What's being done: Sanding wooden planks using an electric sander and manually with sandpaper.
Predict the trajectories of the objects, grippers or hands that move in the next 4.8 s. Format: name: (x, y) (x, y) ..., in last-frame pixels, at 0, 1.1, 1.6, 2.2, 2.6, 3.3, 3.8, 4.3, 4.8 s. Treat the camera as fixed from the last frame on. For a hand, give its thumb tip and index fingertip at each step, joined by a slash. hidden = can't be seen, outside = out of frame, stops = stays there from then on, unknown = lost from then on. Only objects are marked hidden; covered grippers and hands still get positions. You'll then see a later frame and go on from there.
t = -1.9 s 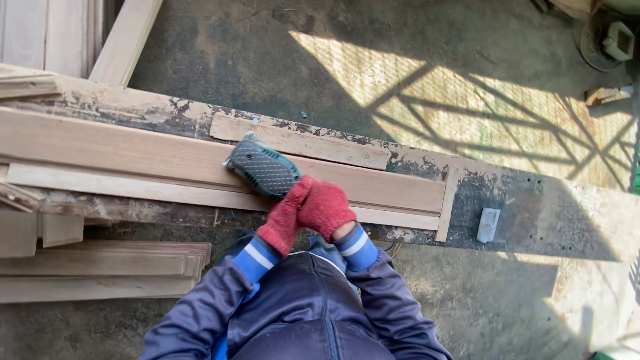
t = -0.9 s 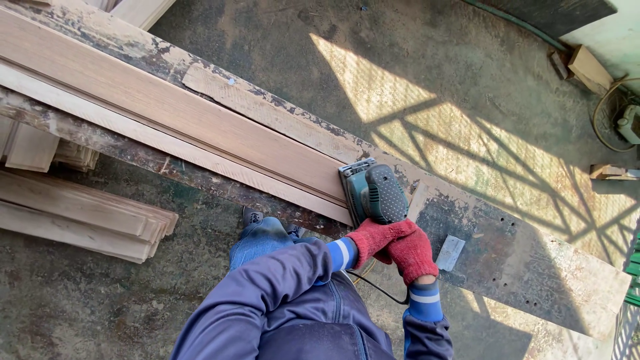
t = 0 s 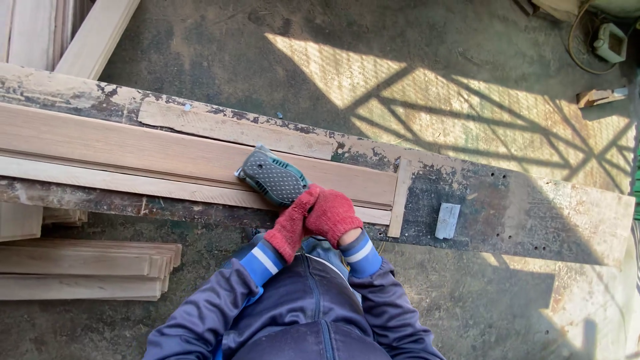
teal electric sander: (273, 177) (358, 187) (321, 191) (492, 210) (502, 220) (525, 212) stops
light blue sandpaper piece: (447, 221) (447, 221) (447, 221) (447, 221) (447, 221) (454, 222) (333, 171) (382, 182) (383, 164)
long grooved wooden plank: (155, 155) (155, 155) (155, 155) (155, 155) (155, 155) (155, 155) (180, 180) (181, 185) (174, 192)
left hand: (327, 178)/(320, 190) (415, 211)/(396, 208) (391, 204)/(375, 210) (513, 268)/(503, 258) (355, 211)/(359, 214) (255, 200)/(253, 197) (150, 117)/(124, 93) (148, 112)/(124, 89) (150, 123)/(128, 99)
right hand: (309, 199)/(318, 203) (393, 229)/(398, 230) (369, 222)/(375, 226) (515, 254)/(519, 256) (512, 247)/(523, 252) (445, 225)/(477, 210) (306, 166)/(309, 159) (350, 169)/(367, 159) (352, 147)/(360, 134)

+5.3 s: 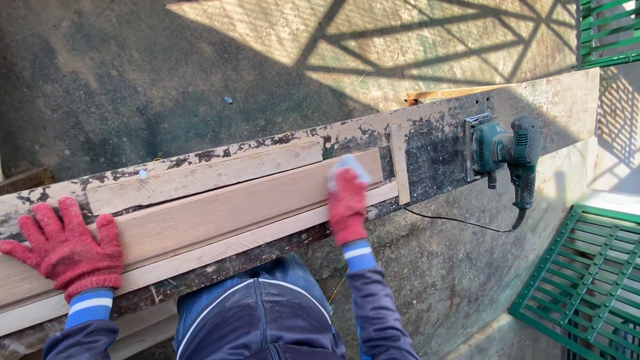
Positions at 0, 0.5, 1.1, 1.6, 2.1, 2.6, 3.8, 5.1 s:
light blue sandpaper piece: (348, 171) (376, 164) (374, 149) (362, 163) (382, 148) (381, 161) (379, 181) (386, 171)
right hand: (332, 186)/(342, 168) (363, 177)/(370, 160) (362, 162)/(372, 144) (342, 177)/(354, 159) (368, 154)/(378, 140) (369, 174)/(379, 160) (363, 195)/(373, 179) (370, 175)/(384, 167)

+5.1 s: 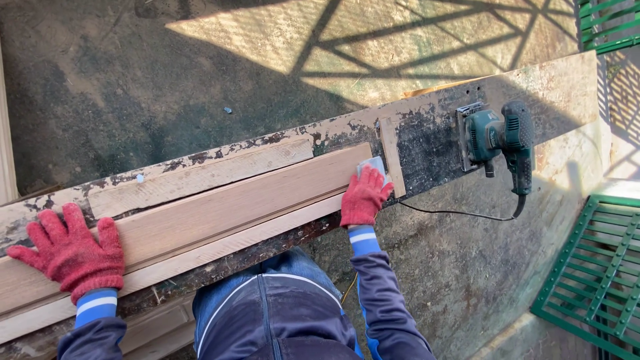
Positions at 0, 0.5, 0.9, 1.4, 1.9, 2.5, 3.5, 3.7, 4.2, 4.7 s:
light blue sandpaper piece: (371, 170) (302, 200) (345, 172) (303, 195) (47, 260) (63, 243) (219, 196) (110, 228) (157, 230) (200, 214)
long grooved wooden plank: (132, 239) (131, 240) (128, 244) (123, 247) (89, 253) (69, 246) (67, 246) (56, 252) (63, 250) (72, 247)
left hand: (106, 220)/(67, 209) (105, 220)/(65, 207) (100, 222)/(58, 207) (91, 224)/(51, 209) outside outside outside outside outside outside
right hand: (354, 174)/(368, 166) (282, 221)/(291, 197) (325, 182)/(336, 168) (284, 214)/(288, 193) (33, 297)/(7, 269) (40, 273)/(45, 240) (202, 205)/(215, 185) (96, 250)/(92, 226) (141, 238)/(137, 232) (186, 228)/(187, 212)

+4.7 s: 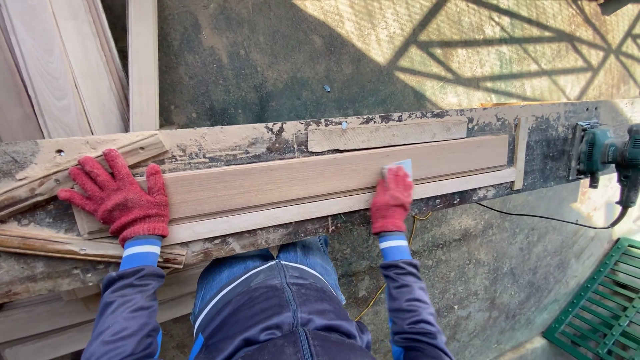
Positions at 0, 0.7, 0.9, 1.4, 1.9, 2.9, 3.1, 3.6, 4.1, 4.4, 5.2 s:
light blue sandpaper piece: (398, 172) (286, 186) (246, 192) (260, 201) (168, 228) (197, 246) (107, 244) (183, 232) (212, 207) (158, 207) (143, 210)
long grooved wooden plank: (303, 180) (306, 184) (296, 184) (302, 196) stops
left hand: (156, 166)/(108, 149) (152, 170)/(105, 152) (143, 174)/(94, 158) (91, 240)/(76, 230) (99, 252)/(83, 243) (111, 259)/(102, 252) (116, 254)/(107, 247) (111, 252)/(102, 248) (109, 250)/(101, 247) (106, 250)/(99, 248) (103, 238)/(96, 238)
right hand: (381, 182)/(384, 168) (268, 211)/(267, 185) (237, 228)/(225, 202) (268, 231)/(250, 215) (184, 257)/(156, 241) (213, 275)/(188, 261) (124, 276)/(100, 258) (196, 264)/(178, 242) (223, 232)/(209, 209) (158, 228)/(147, 203) (144, 243)/(128, 218)

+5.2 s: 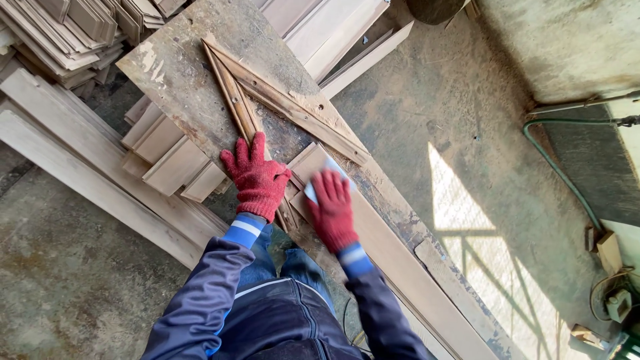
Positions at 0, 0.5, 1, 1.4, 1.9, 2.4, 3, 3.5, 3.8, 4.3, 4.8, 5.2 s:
light blue sandpaper piece: (329, 181) (312, 169) (352, 223) (319, 192) (309, 180) (310, 182) (388, 264) (362, 225) (387, 259) (395, 264) (395, 263) (412, 294)
left hand: (289, 170)/(283, 164) (285, 168)/(279, 162) (287, 167)/(279, 163) (286, 167)/(277, 165) (282, 168)/(278, 160) (282, 171)/(282, 166) (289, 160)/(285, 154) (290, 158)/(288, 161) (286, 158)/(284, 162) (284, 149)/(280, 156) (274, 153)/(270, 151) (278, 154)/(275, 157)
right hand: (303, 198)/(312, 174) (280, 193)/(288, 167) (341, 233)/(349, 228) (310, 198)/(318, 195) (301, 188)/(309, 186) (302, 188)/(312, 187) (383, 267)/(390, 269) (356, 230)/(362, 224) (382, 266)/(387, 258) (390, 270)/(395, 262) (389, 267)/(394, 263) (410, 303)/(415, 295)

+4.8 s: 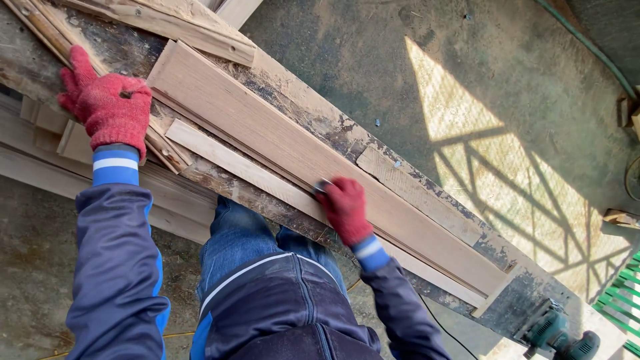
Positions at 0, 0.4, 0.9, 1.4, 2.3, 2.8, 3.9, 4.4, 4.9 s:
light blue sandpaper piece: (323, 186) (362, 218) (226, 132) (227, 119) (263, 119) (334, 184) (248, 84) (212, 63) (194, 51)
left hand: (140, 86)/(136, 85) (140, 86)/(138, 89) (140, 88)/(133, 82) (132, 79)/(127, 73) (134, 76)/(124, 70) (198, 109)/(171, 82) (242, 138)/(218, 108) (238, 139)/(220, 109) (235, 138)/(215, 109)
right hand: (317, 192)/(321, 186) (361, 228)/(364, 218) (220, 142)/(231, 139) (210, 138)/(213, 117) (232, 143)/(234, 108) (306, 198)/(309, 177) (241, 86)/(249, 81) (208, 61)/(217, 64) (190, 55)/(199, 56)

